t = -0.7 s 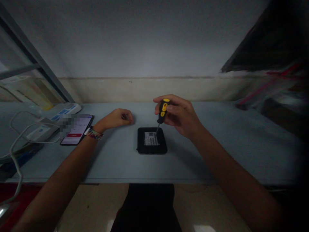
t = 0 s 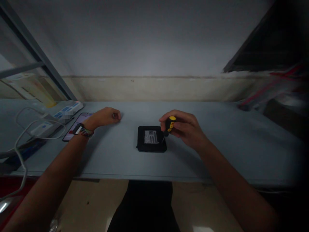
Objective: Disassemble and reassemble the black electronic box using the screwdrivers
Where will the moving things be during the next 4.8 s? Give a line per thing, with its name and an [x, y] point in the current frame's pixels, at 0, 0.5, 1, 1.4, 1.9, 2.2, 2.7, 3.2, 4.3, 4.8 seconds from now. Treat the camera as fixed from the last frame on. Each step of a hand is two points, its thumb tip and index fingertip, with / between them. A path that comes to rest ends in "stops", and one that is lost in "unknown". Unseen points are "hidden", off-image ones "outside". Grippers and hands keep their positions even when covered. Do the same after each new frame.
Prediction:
yellow and black screwdriver: [168, 126] [169, 127] [161, 116] [166, 115] [170, 114] [166, 116] [166, 115] [168, 114] [168, 115] [167, 118]
black electronic box: [152, 139] [152, 139] [152, 129] stops
left hand: [117, 120]/[118, 120] [160, 161]/[163, 135] [158, 142]/[161, 122] stops
right hand: [169, 122]/[160, 121] [169, 120]/[160, 123] [160, 108]/[161, 108] [167, 110]/[165, 110] [170, 108]/[165, 116] [163, 107]/[167, 107] [168, 110]/[163, 110] [162, 108]/[163, 110] [170, 107]/[164, 107] [164, 107]/[164, 109]

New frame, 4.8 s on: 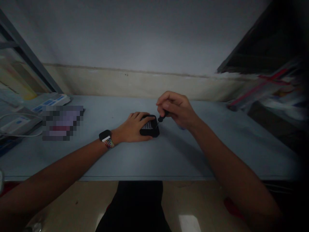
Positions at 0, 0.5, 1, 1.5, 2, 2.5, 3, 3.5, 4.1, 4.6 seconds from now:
right hand: [161, 104]/[160, 105] [162, 109]/[167, 104] [167, 106]/[161, 107] [162, 102]/[159, 105] [162, 109]/[165, 105] [169, 105]/[158, 111] [158, 111]/[163, 103] [168, 105]/[156, 109] [158, 110]/[160, 104] [162, 107]/[156, 102]

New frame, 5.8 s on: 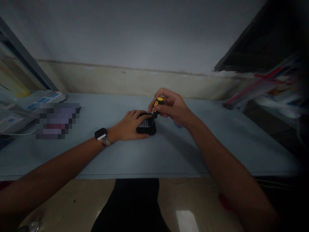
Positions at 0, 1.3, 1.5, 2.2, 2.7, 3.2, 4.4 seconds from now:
yellow and black screwdriver: [157, 107] [159, 108] [160, 107] [163, 104] [164, 99] [167, 96] [163, 99]
left hand: [148, 137]/[152, 116] [148, 137]/[152, 117] [149, 137]/[152, 117] [150, 137]/[152, 116] [144, 123]/[144, 122] [133, 113]/[133, 113] [108, 125]/[110, 124]
right hand: [152, 107]/[156, 100] [161, 103]/[151, 101] [164, 102]/[153, 100] [168, 95]/[159, 96] [172, 89]/[163, 90] [174, 88]/[166, 86] [170, 93]/[162, 90]

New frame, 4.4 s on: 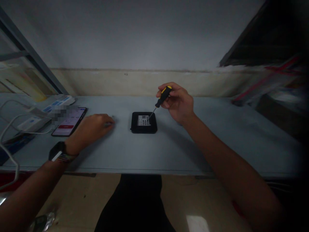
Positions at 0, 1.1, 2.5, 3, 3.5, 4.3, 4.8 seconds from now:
yellow and black screwdriver: [162, 98] [161, 99] [150, 108] [144, 110] [137, 111] [140, 112] [136, 110]
left hand: [112, 125]/[114, 124] [127, 138]/[128, 137] [149, 140]/[152, 116] stops
right hand: [169, 92]/[160, 89] [167, 94]/[158, 91] [153, 105]/[146, 101] [144, 106]/[140, 103] [136, 109]/[137, 106] [134, 103]/[137, 105] [135, 105]/[136, 103]

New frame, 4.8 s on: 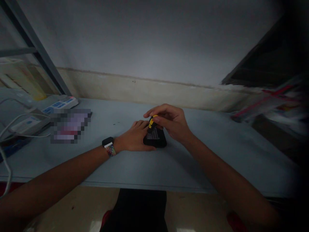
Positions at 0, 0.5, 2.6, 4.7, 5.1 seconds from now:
right hand: [151, 118]/[151, 116] [154, 112]/[150, 118] [147, 128]/[156, 115] [155, 117]/[144, 112] [147, 124]/[154, 115]

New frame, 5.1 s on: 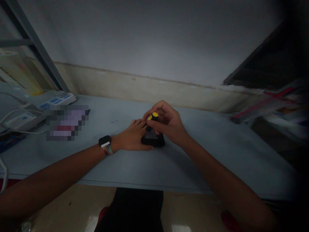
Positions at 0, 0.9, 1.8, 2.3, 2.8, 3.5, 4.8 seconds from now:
yellow and black screwdriver: [152, 121] [150, 121] [151, 121] [152, 122] [150, 122] [151, 122] [168, 126]
right hand: [146, 123]/[152, 114] [145, 123]/[150, 114] [149, 120]/[141, 111] [141, 125]/[150, 113] [148, 123]/[143, 115] [153, 120]/[146, 114] [167, 112]/[167, 114]

